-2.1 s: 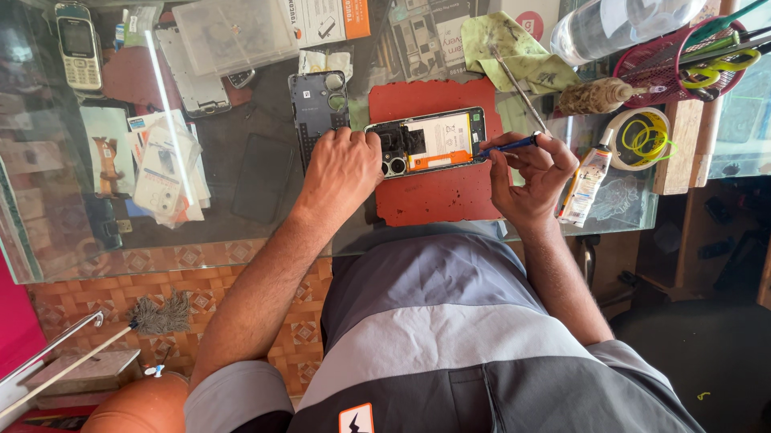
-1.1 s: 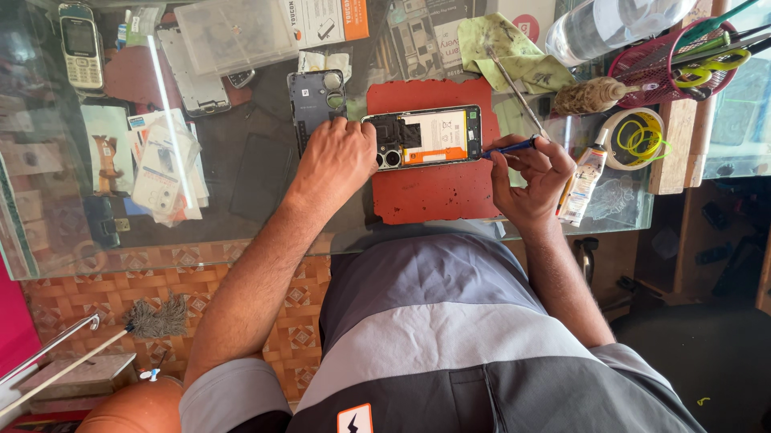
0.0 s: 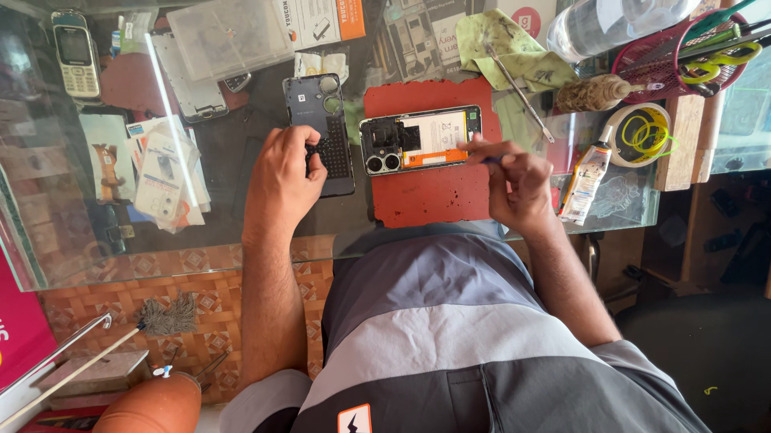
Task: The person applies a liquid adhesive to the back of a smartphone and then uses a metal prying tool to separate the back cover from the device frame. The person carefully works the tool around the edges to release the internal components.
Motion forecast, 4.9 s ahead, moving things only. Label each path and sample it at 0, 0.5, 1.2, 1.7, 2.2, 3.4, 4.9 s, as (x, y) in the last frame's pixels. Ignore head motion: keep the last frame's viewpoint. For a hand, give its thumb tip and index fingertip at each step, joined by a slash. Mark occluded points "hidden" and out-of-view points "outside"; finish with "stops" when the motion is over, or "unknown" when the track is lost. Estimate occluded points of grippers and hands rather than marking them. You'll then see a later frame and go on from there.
blue precision screwdriver: (492, 160) (497, 152) (490, 155) (494, 158) (531, 143) (521, 144) (502, 154)
left hand: (314, 155)/(311, 140) (435, 174)/(428, 148) (451, 168)/(454, 151) (451, 168)/(456, 150) (467, 163)/(464, 157) (465, 150)/(465, 136) (446, 179)/(435, 145)
right hand: (484, 167)/(509, 158) (477, 159)/(515, 149) (481, 158)/(511, 143) (480, 167)/(515, 148) (512, 153)/(562, 124) (501, 156)/(550, 135) (499, 157)/(520, 148)

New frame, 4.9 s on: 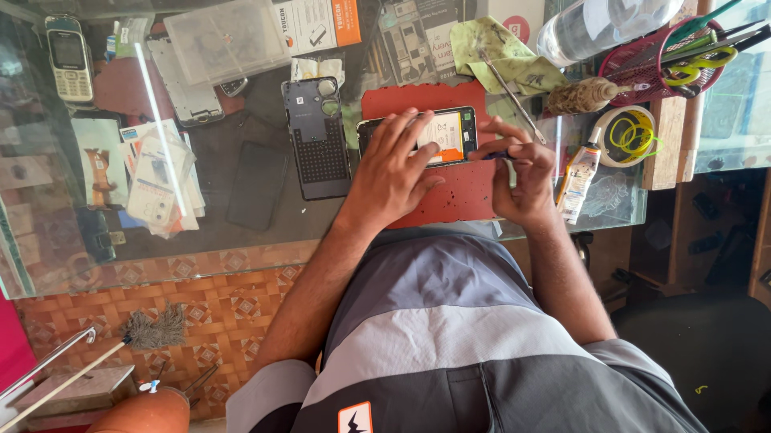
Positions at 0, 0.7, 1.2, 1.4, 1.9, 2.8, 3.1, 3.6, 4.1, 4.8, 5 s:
blue precision screwdriver: (496, 155) (494, 153) (530, 143) (538, 143) (530, 136) (496, 132) (502, 127) (493, 135) (497, 137) (531, 126) (538, 125)
left hand: (442, 180)/(431, 148) (449, 172)/(458, 157) (463, 162)/(465, 155) (468, 158)/(468, 152) (463, 147)/(460, 140) (304, 150)/(306, 131) (347, 145)/(348, 128) (459, 178)/(462, 153) (457, 175)/(461, 153) (467, 144)/(470, 135) (470, 139)/(467, 133)
right hand: (494, 159)/(515, 149) (490, 164)/(520, 147) (517, 149)/(560, 130) (524, 149)/(570, 131) (514, 145)/(566, 123) (486, 138)/(515, 123) (488, 134)/(522, 120) (482, 145)/(517, 124) (487, 143)/(519, 118) (515, 132)/(565, 110) (521, 132)/(573, 109)

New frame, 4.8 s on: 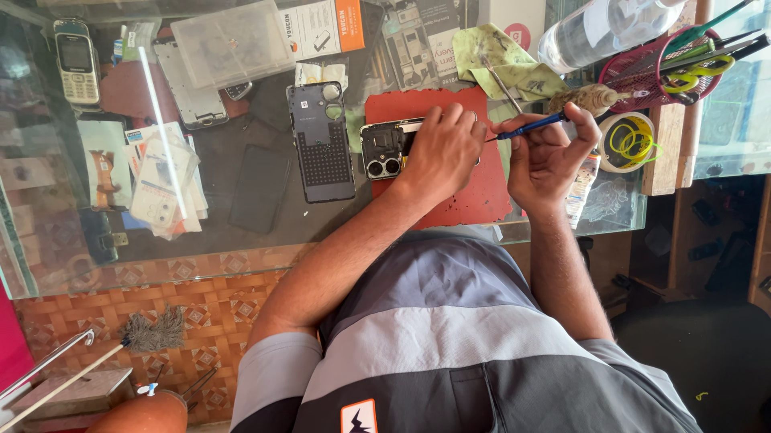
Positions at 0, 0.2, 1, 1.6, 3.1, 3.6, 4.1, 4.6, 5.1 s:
blue precision screwdriver: (530, 126) (536, 126) (514, 117) (482, 123) (506, 127) (532, 129) (532, 124) (503, 124) (486, 130)
left hand: (466, 145)/(469, 136) (469, 139)/(466, 134) (396, 137)/(392, 131) (318, 145)/(318, 129) (461, 183)/(461, 152) (473, 149)/(469, 140) (467, 134)/(462, 130) (338, 137)/(332, 127) (302, 149)/(306, 133)
right hand: (514, 133)/(564, 111) (520, 133)/(572, 110) (493, 131)/(545, 103) (479, 138)/(498, 120) (492, 138)/(526, 110) (515, 137)/(566, 110) (518, 133)/(575, 106) (485, 137)/(526, 116) (482, 141)/(506, 127)

